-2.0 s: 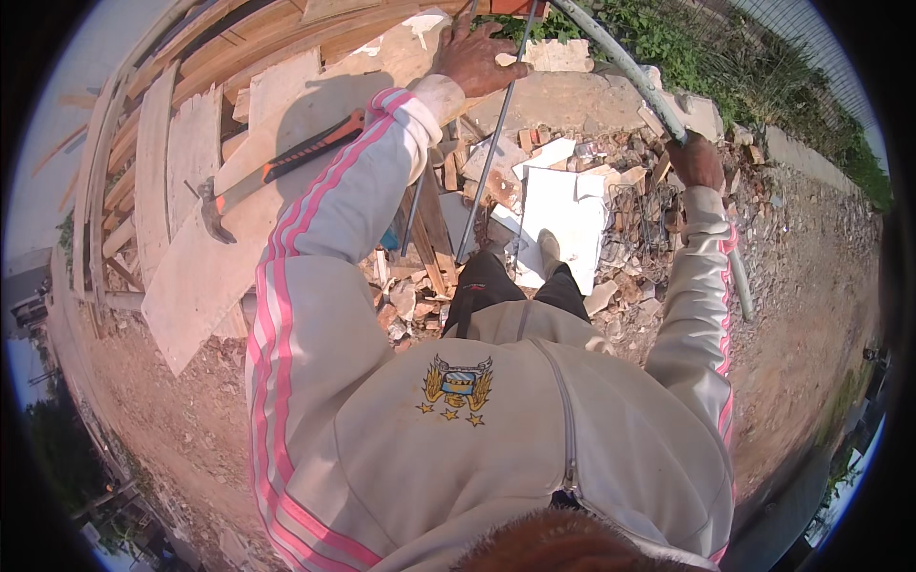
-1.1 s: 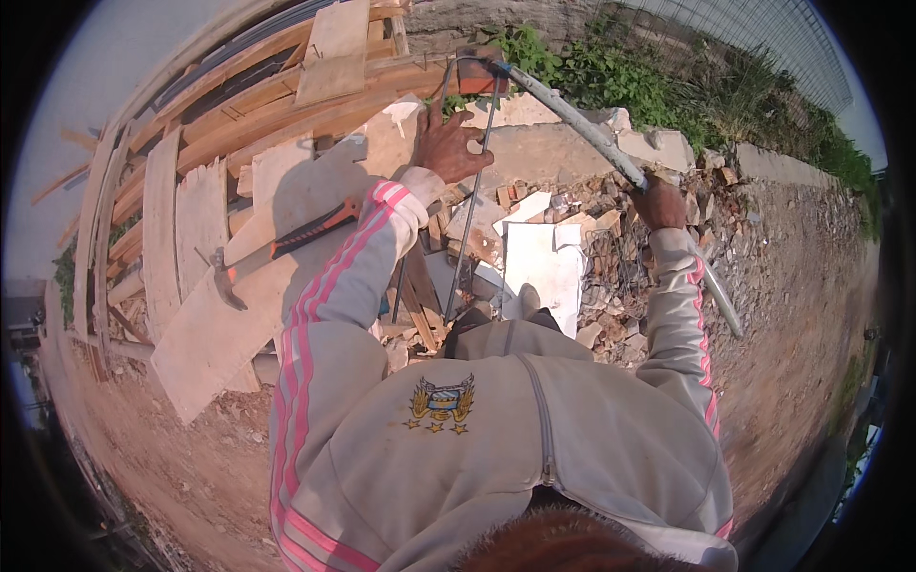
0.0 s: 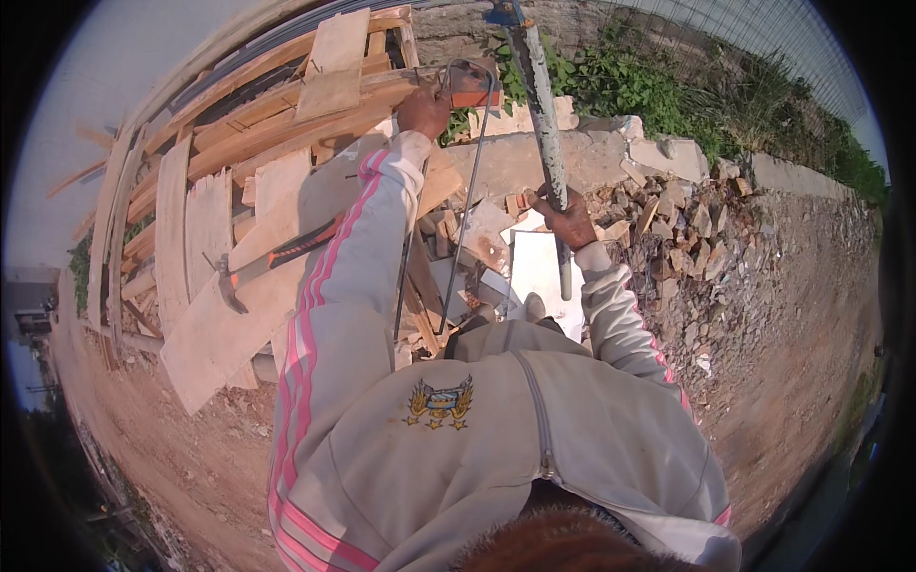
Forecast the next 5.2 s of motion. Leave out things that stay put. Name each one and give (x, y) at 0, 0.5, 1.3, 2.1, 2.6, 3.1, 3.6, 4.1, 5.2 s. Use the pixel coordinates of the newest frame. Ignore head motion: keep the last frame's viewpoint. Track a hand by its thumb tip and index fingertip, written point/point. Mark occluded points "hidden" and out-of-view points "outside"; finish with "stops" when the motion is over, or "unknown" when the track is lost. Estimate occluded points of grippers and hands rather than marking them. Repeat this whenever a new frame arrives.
long metal rebar bending tool with blue head: (548, 143) (523, 141) (570, 74) (513, 34) (497, 53) (492, 57) (520, 59) (510, 66) (477, 64)
bent steel rebar rod: (469, 63) (411, 26) (286, 43) (295, 72) (316, 95) (313, 76) (348, 89) (313, 85) (285, 94)
left hand: (446, 94)/(439, 94) (368, 30)/(383, 27) (280, 60)/(279, 71) (282, 103)/(278, 112) (304, 112)/(294, 116) (317, 96)/(303, 96) (359, 86)/(318, 78) (338, 78)/(294, 88) (261, 134)/(249, 131)
right hand: (531, 201)/(539, 201) (497, 177)/(495, 168) (546, 93)/(558, 94) (515, 57)/(515, 52) (520, 86)/(523, 82) (516, 87)/(515, 78) (529, 87)/(532, 86) (517, 92)/(522, 93) (533, 86)/(529, 69)

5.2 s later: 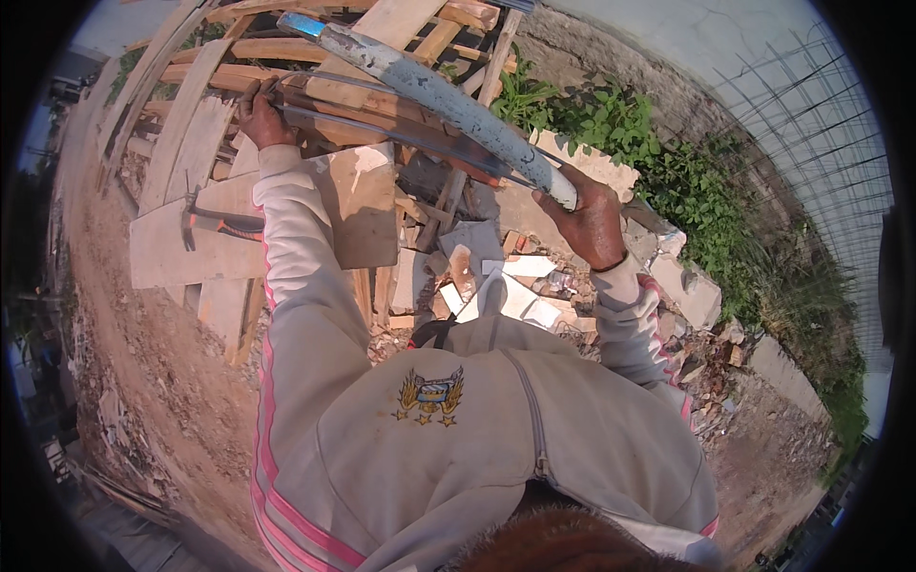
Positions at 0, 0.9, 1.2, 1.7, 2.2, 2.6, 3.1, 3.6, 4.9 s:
long metal rebar bending tool with blue head: (494, 136) (468, 132) (487, 157) (609, 206) (589, 226) (584, 229) (621, 219) (620, 221) (616, 150)
bent steel rebar rod: (272, 83) (323, 60) (325, 63) hidden hidden hidden (358, 65) (364, 62) (406, 120)
left hand: (264, 92)/(257, 81) (377, 70)/(345, 55) (386, 73)/(351, 53) unknown
right hand: (539, 197)/(551, 172) (493, 217)/(503, 200) (521, 244)/(532, 230) (616, 292)/(627, 287) (620, 306)/(628, 302) (628, 305)/(636, 297) (650, 288)/(663, 282) (646, 290)/(661, 287) (658, 151)/(656, 132)

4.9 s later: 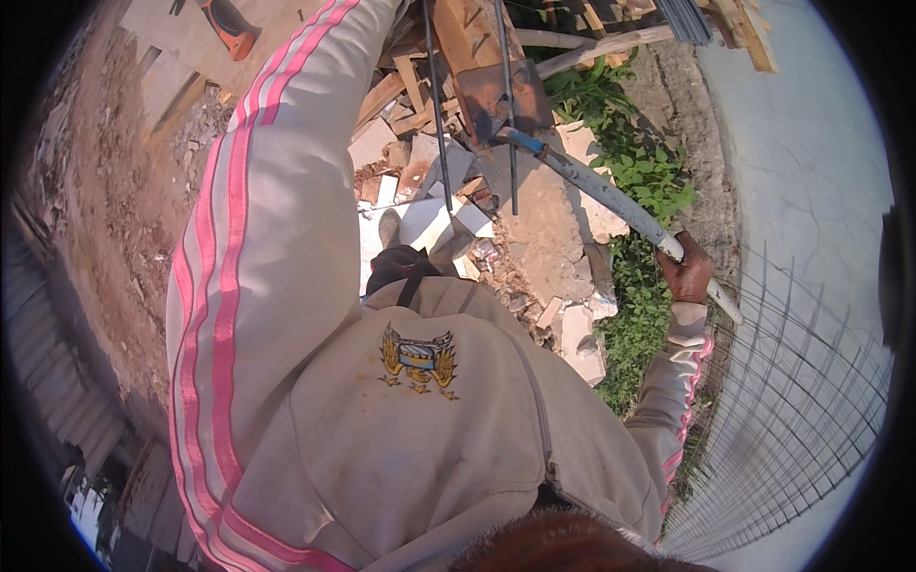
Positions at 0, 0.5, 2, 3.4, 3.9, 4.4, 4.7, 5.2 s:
long metal rebar bending tool with blue head: (627, 212) (620, 208) (579, 136) (660, 223) (662, 271) (694, 314) (745, 412) (678, 436)
bent steel rebar rod: (465, 14) (467, 21) outside outside hidden hidden hidden hidden
left hand: outside outside outside (451, 80)/(456, 77) (575, 118)/(580, 137) (656, 93)/(638, 75) outside unknown
right hand: (659, 251)/(674, 237) (658, 247)/(671, 236) (541, 214)/(554, 205) (543, 287)/(552, 268) (554, 325)/(562, 304) (582, 339)/(599, 336) (608, 412)/(614, 418) (583, 455)/(592, 458)

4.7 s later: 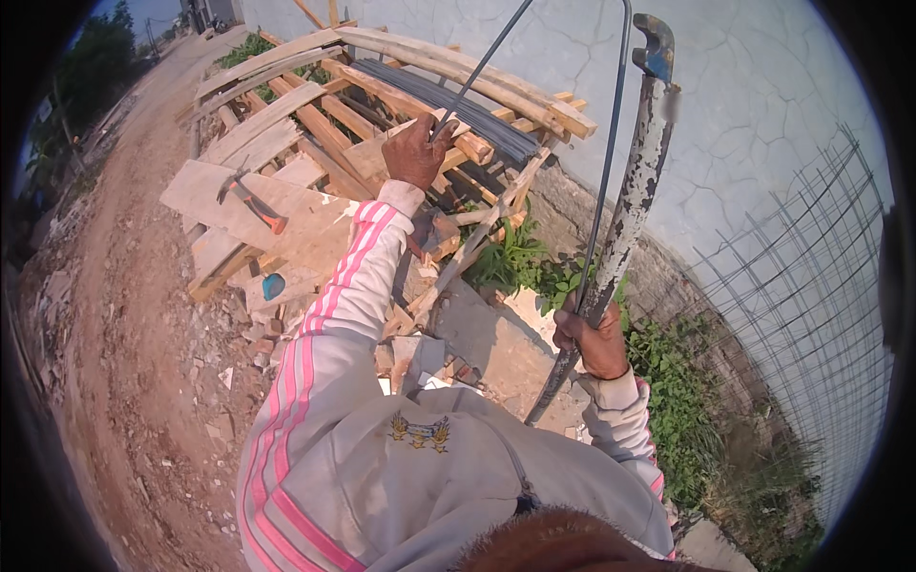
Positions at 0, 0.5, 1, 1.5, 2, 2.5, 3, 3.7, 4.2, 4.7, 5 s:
long metal rebar bending tool with blue head: (627, 229) (655, 324) (629, 303) (607, 274) (614, 258) (586, 159) (516, 124) (537, 85) (469, 80) (405, 82) (373, 96)
bent steel rebar rod: (608, 4) (601, 65) (637, 125) (537, 109) (433, 107) (465, 99) (404, 152) (457, 151) (446, 176) (435, 192) (440, 210)
left hand: (448, 126)/(431, 128) (338, 71)/(342, 56) (413, 120)/(397, 108) (624, 221)/(631, 206) (450, 146)/(452, 140) (450, 185)/(448, 191) (436, 242)/(439, 238) (479, 277)/(471, 281) (499, 317)/(490, 319) (495, 309)/(488, 310) (459, 297)/(451, 300)
right hand: (561, 315)/(571, 319) (606, 406)/(618, 407) (599, 357)/(607, 360) (563, 309)/(573, 312) (581, 292)/(587, 290) (564, 193)/(563, 191) (520, 94)/(491, 90) (509, 94)/(508, 97) (456, 99)/(459, 92) (400, 103)/(399, 98) (369, 111)/(368, 107)

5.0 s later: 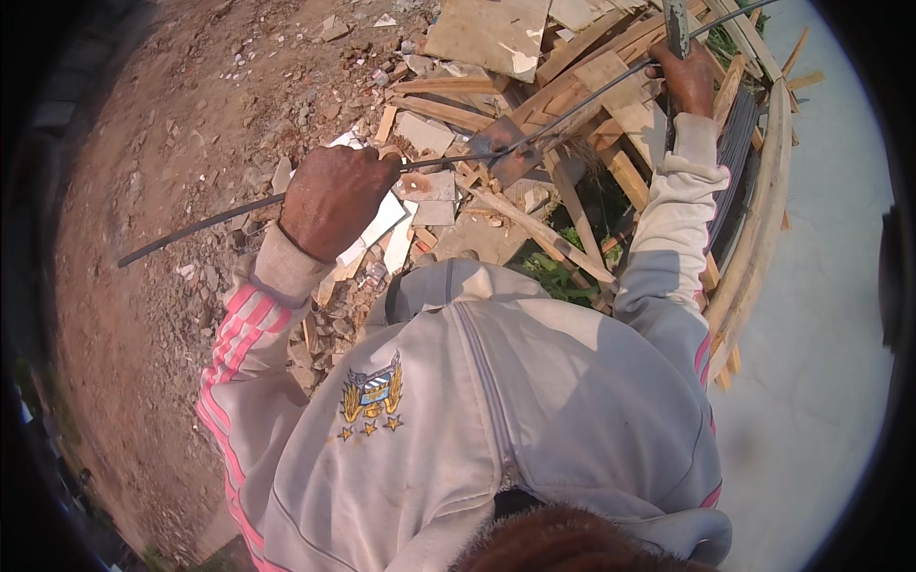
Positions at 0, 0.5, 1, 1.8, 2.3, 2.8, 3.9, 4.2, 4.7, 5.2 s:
long metal rebar bending tool with blue head: (677, 50) (667, 60) (669, 75) (671, 94) (688, 151) (599, 251) (555, 244) (565, 243) (565, 242) (533, 255)
left hand: (381, 178)/(378, 171) (392, 216)/(391, 211) (393, 241)/(397, 234) (399, 253)/(394, 248) (421, 280)/(420, 276) (422, 264)/(420, 258) (419, 257)/(427, 260) (426, 256)/(431, 266) (428, 257)/(437, 263) (399, 218)/(398, 231)
right hand: (653, 46)/(661, 48) (642, 40)/(648, 44) (645, 52)/(654, 58) (651, 68)/(659, 73) (663, 151)/(669, 164) (592, 291)/(591, 288) (562, 303)/(583, 283) (567, 303)/(583, 285) (571, 303)/(590, 283) (522, 317)/(546, 309)

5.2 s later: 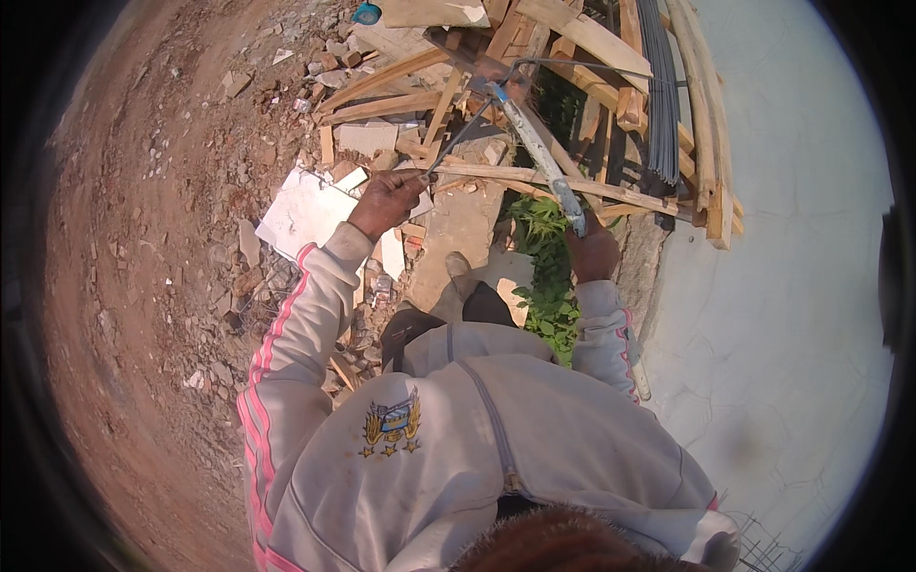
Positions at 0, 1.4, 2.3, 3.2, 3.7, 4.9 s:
long metal rebar bending tool with blue head: (551, 172) (573, 172) (584, 168) (572, 152) (567, 141) (580, 124)
bent steel rebar rod: (508, 74) (548, 81) (499, 77) (493, 91) stops
left hand: (427, 180)/(431, 194) (421, 234)/(413, 240) (458, 264)/(461, 287) (501, 273)/(510, 293) (513, 265)/(520, 286) (513, 269)/(518, 285)
right hand: (569, 229)/(584, 214) (574, 238)/(579, 232) (586, 229)/(588, 226) (602, 198)/(602, 190) (599, 180)/(597, 180) (621, 152)/(622, 147)

